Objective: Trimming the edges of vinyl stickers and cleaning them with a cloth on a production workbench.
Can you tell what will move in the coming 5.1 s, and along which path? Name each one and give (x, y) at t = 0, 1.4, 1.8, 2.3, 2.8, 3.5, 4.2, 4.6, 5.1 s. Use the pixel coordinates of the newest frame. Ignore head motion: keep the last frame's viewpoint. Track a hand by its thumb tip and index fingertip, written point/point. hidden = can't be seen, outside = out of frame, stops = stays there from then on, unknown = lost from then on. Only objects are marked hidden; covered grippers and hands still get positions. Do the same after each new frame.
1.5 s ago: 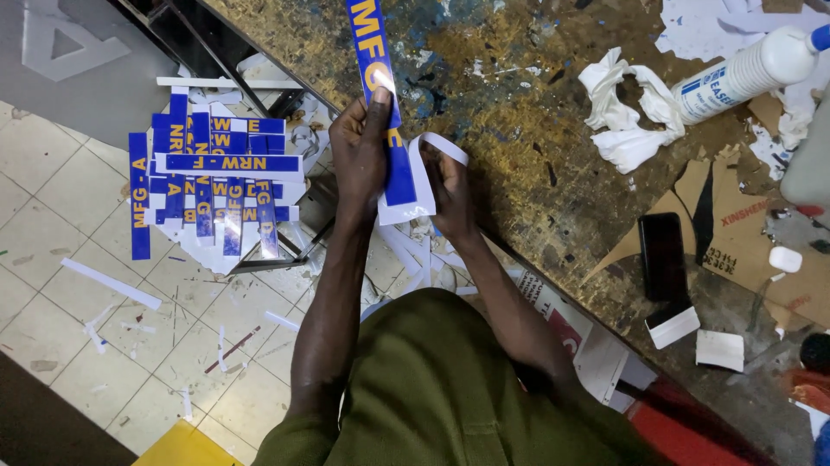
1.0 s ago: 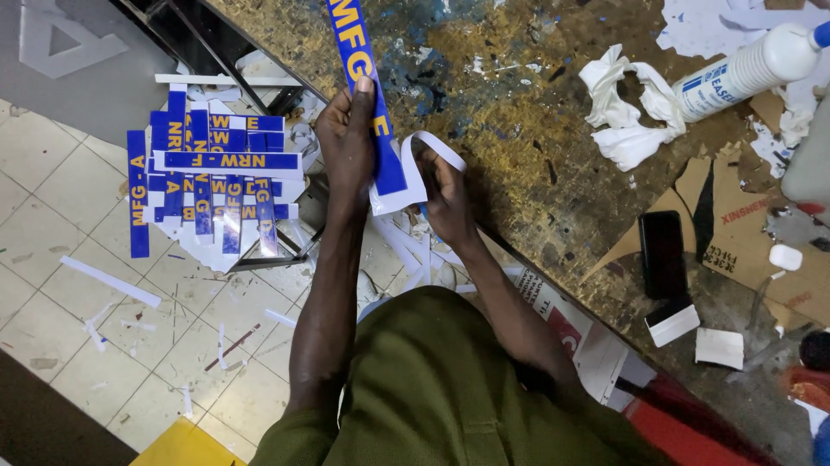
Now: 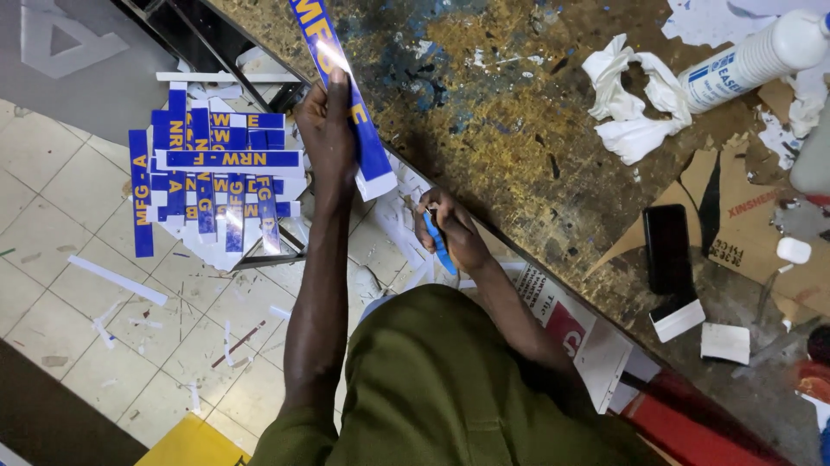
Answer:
blue MFG - F vinyl sticker strip: (332, 56) (343, 173) (337, 180) (350, 172) (339, 163) (281, 118) (366, 121) (379, 114) (379, 98)
blue-handled scissors: (434, 233) (464, 206) (453, 215) (463, 213) (449, 213) (423, 225) (396, 168) (409, 157) (411, 148)
left hand: (340, 77)/(348, 107) (274, 151)/(281, 158) (232, 168)/(259, 155) (311, 202)/(295, 205) (377, 207)/(373, 159) (316, 149)/(335, 154) (370, 156)/(374, 195) (379, 149)/(386, 183) (383, 133)/(387, 169)
right hand: (440, 214)/(421, 213) (439, 183)/(441, 192) (426, 190)/(430, 204) (436, 185)/(440, 198) (423, 181)/(439, 194) (416, 220)/(416, 189) (408, 157)/(385, 183) (411, 145)/(400, 171) (418, 143)/(404, 174)

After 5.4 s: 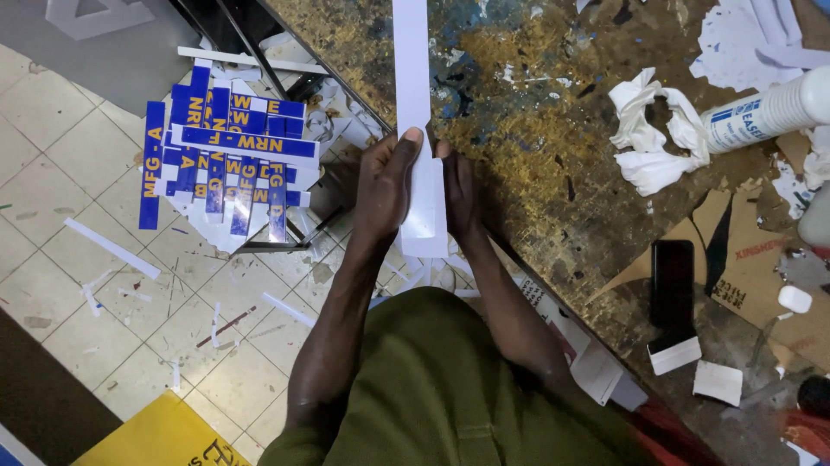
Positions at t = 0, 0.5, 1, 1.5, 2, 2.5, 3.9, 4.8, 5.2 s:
blue MFG - F vinyl sticker strip: (414, 97) (406, 95) (408, 87) (381, 81) (353, 76) (329, 116) (309, 134) (331, 136) (333, 135)
blue-handled scissors: (434, 153) (430, 153) (430, 167) (418, 214) (444, 222) (433, 203) (479, 187) (456, 204) (453, 205)
left hand: (417, 127)/(415, 171) (420, 121)/(421, 165) (423, 115)/(425, 152) (385, 112)/(396, 133) (354, 103)/(365, 127) (387, 139)/(389, 122) (430, 194)/(422, 171) (437, 211)/(435, 185) (441, 211)/(436, 189)
right hand: (439, 148)/(425, 175) (440, 156)/(427, 182) (435, 180)/(416, 199) (424, 197)/(417, 234) (420, 211)/(418, 194) (424, 176)/(420, 169) (467, 192)/(468, 171) (477, 192)/(459, 215) (477, 199)/(451, 213)

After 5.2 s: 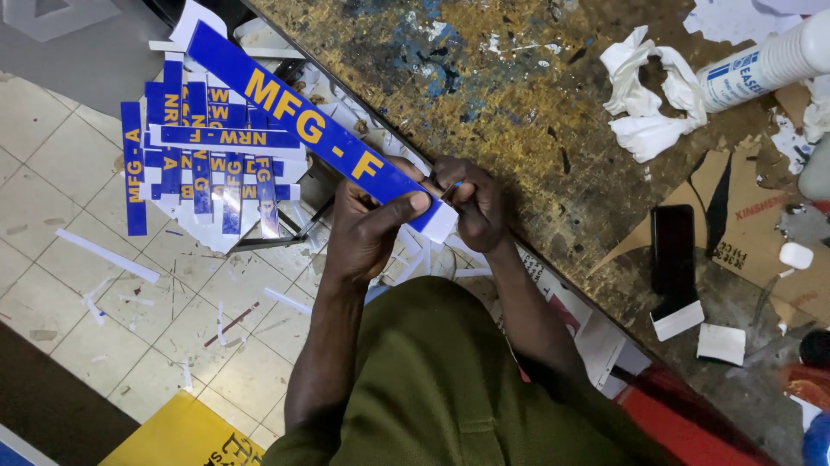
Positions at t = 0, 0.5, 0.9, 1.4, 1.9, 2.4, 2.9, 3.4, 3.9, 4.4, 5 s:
blue MFG - F vinyl sticker strip: (310, 124) (311, 124) (308, 128) (311, 136) (321, 142) (325, 148) (323, 146) (325, 135) (314, 129) (276, 115) (296, 161)
blue-handled scissors: (444, 189) (445, 189) (446, 180) (455, 165) (459, 163) (460, 163) (465, 155) (462, 163) (446, 182) (441, 183) (454, 196)
left hand: (430, 197)/(424, 174) (431, 194)/(423, 172) (425, 191)/(419, 168) (428, 177)/(420, 155) (439, 169)/(432, 148) (442, 166)/(436, 144) (441, 159)/(435, 139) (441, 151)/(435, 131) (427, 132)/(419, 114) (388, 114)/(378, 100) (380, 116)/(368, 107)
right hand: (467, 181)/(441, 197) (467, 186)/(441, 191) (473, 180)/(447, 176) (470, 164)/(472, 162) (479, 163)/(484, 160) (482, 152)/(486, 154) (489, 155)/(491, 160) (485, 156)/(490, 159) (475, 175)/(476, 176) (436, 193)/(455, 167) (440, 189)/(443, 173)

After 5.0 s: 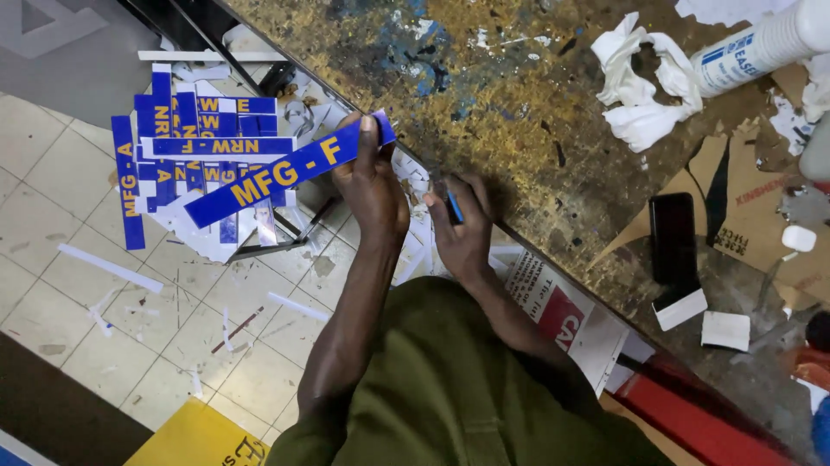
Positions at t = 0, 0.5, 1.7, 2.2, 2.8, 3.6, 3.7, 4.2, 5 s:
blue MFG - F vinyl sticker strip: (285, 172) (259, 135) (307, 169) (304, 179) (302, 165) (291, 129) (294, 112) (326, 94) (341, 83)
blue-handled scissors: (447, 198) (436, 225) (443, 187) (438, 186) (440, 186) (478, 164) (464, 207) (414, 211) (402, 211)
left hand: (367, 122)/(355, 113) (324, 94)/(315, 77) (392, 153)/(390, 137) (404, 170)/(396, 154) (410, 164)/(399, 154) (417, 175)/(413, 161) (402, 182)/(407, 165) (396, 201)/(412, 153) (358, 160)/(390, 207)
right hand: (433, 192)/(436, 176) (435, 225)/(428, 209) (432, 173)/(444, 161) (447, 174)/(444, 163) (450, 168)/(450, 154) (489, 162)/(476, 132) (495, 169)/(450, 169) (414, 190)/(413, 227) (405, 184)/(394, 222)

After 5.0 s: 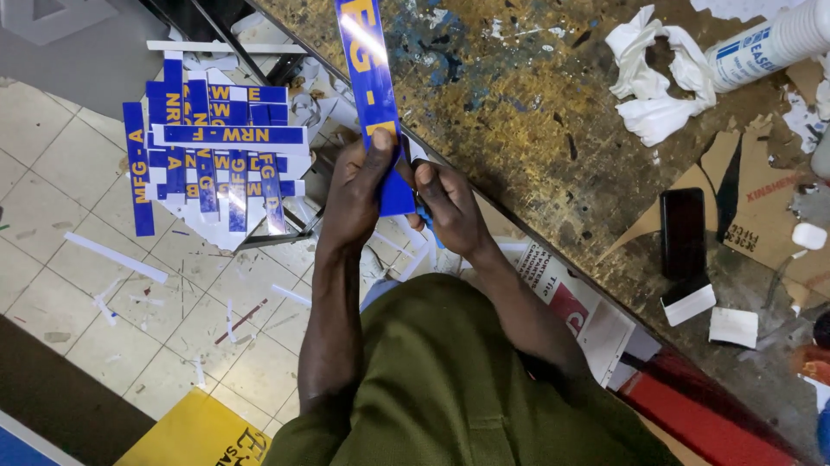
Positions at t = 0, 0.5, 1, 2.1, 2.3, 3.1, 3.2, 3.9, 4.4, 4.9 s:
blue MFG - F vinyl sticker strip: (367, 58) (366, 59) (359, 55) (338, 84) (331, 99) (362, 151) (373, 162) (358, 192) (358, 135) (336, 103)
blue-handled scissors: (419, 194) (416, 194) (412, 192) (453, 208) (460, 214) (447, 198) (441, 194) (415, 195) (439, 155) (397, 196)
left hand: (382, 136)/(410, 186) (387, 130)/(409, 171) (385, 118)/(403, 148) (408, 131)/(408, 161) (388, 127)/(390, 126) (374, 139)/(380, 134) (381, 145)/(390, 143) (317, 209)/(332, 187) (357, 193)/(370, 208) (341, 156)/(366, 190)
right hand: (423, 167)/(410, 205) (421, 168)/(405, 211) (420, 182)/(412, 223) (430, 177)/(429, 172) (439, 188)/(437, 185) (424, 164)/(425, 147) (418, 159)/(418, 142) (384, 171)/(378, 154) (410, 139)/(405, 105) (394, 193)/(392, 175)

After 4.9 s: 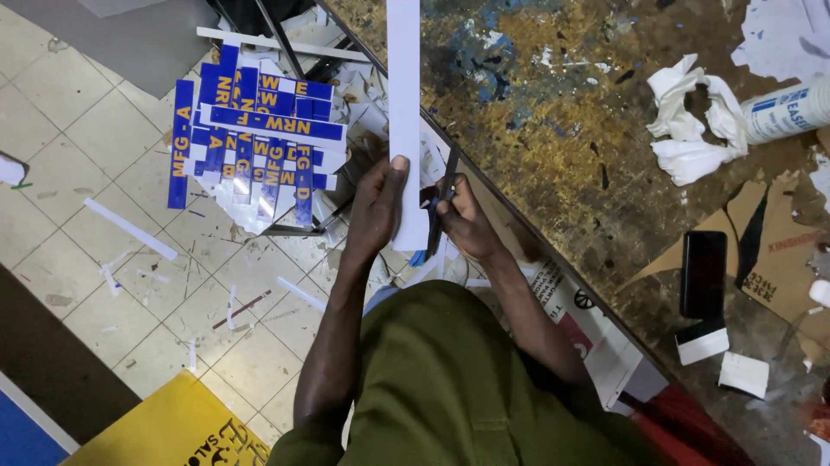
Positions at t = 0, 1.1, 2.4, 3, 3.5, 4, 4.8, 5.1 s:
blue MFG - F vinyl sticker strip: (405, 104) (404, 95) (403, 90) (380, 82) (420, 88) (335, 172) (331, 184) (333, 183)
blue-handled scissors: (438, 201) (431, 183) (432, 203) (463, 211) (485, 200) (488, 210) (465, 204) (469, 205)
left hand: (401, 154)/(417, 189) (408, 141)/(424, 172) (408, 132)/(424, 159) (388, 111)/(407, 140) (424, 133)/(439, 145) (429, 171)/(429, 147) (434, 219)/(443, 201) (437, 221)/(444, 203)
right hand: (437, 197)/(436, 180) (446, 171)/(436, 205) (444, 185)/(428, 219) (460, 215)/(456, 212) (453, 189)/(456, 177) (455, 195)/(463, 179) (496, 212)/(470, 210) (494, 207)/(474, 218)

